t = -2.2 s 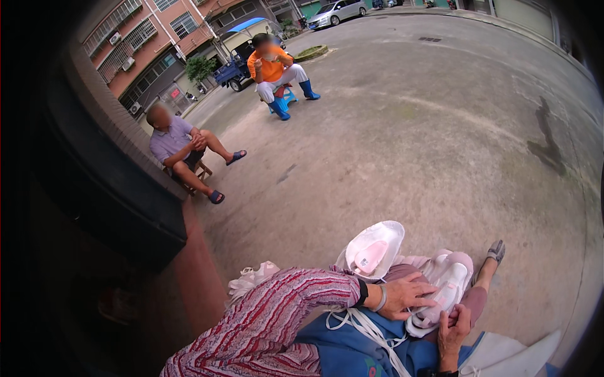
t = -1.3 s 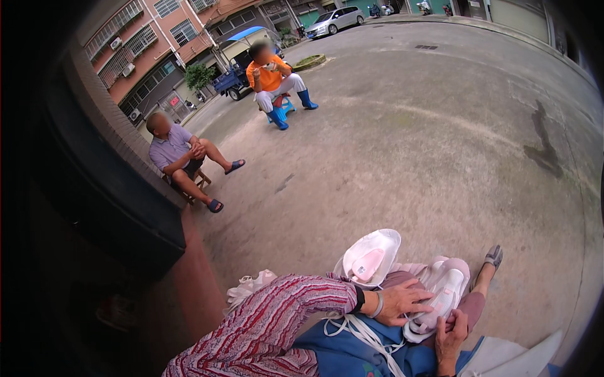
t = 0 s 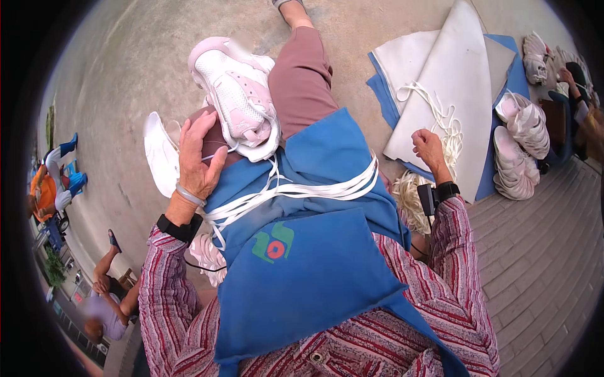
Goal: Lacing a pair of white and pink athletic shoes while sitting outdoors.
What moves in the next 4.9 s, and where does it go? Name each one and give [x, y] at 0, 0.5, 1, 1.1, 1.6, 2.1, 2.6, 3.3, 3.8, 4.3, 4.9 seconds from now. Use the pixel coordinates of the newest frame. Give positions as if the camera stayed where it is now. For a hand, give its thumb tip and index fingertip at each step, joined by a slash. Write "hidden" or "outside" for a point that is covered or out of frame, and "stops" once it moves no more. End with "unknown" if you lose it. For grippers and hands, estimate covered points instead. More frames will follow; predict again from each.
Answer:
flat white shoelace: hidden [308, 184] [316, 176] [305, 161] [355, 117] [381, 107] [350, 116] [275, 104] [219, 132] [228, 143] [228, 148]
left hand: [224, 150]/[215, 118] [236, 175]/[240, 166] [243, 197]/[246, 189] [249, 197]/[251, 188] [281, 186]/[274, 158] [259, 197]/[262, 198] [143, 235]/[158, 236] [104, 188]/[99, 175] [206, 178]/[204, 172] [215, 180]/[207, 178] [169, 169]/[170, 162]
right hand: [412, 134]/[411, 138] [376, 160]/[371, 152] [408, 125]/[403, 121] [425, 110]/[419, 107] [528, 55]/[520, 48] [533, 33]/[530, 30] unknown

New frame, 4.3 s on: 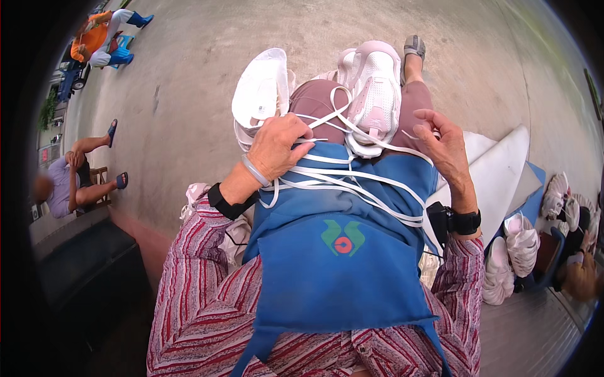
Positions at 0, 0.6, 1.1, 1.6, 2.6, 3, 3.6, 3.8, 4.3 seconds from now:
flat white shoelace: [351, 125] [353, 128] [366, 141] [371, 144] [370, 146] [369, 143] stops
left hand: [310, 144]/[307, 137] [293, 101]/[294, 97] [348, 88]/[345, 90] [376, 98]/[362, 95] [375, 89]/[372, 83] stops
right hand: [417, 128]/[416, 119] [420, 152]/[419, 143] [407, 93]/[400, 86] [398, 88]/[399, 86] [395, 90]/[395, 91] stops

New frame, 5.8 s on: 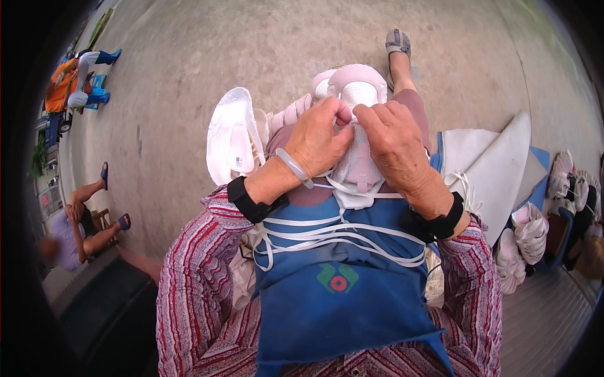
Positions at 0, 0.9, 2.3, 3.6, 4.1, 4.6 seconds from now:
white and pink athletic shoe: [359, 135] [360, 134] [357, 146] [364, 154] [363, 180] [363, 180]
flat white shoelace: [351, 192] [362, 121] [339, 190] [232, 175] [310, 189] [354, 187]
left hand: [352, 126]/[344, 118] [347, 122]/[340, 121] [332, 155]/[339, 159] [61, 229]/[67, 216] [376, 194]/[381, 172] [146, 156]/[152, 135]
right hand: [370, 128]/[362, 114] [393, 124]/[395, 112] [336, 161]/[330, 149] [390, 150]/[392, 142] [380, 198]/[384, 170] [594, 197]/[589, 191]

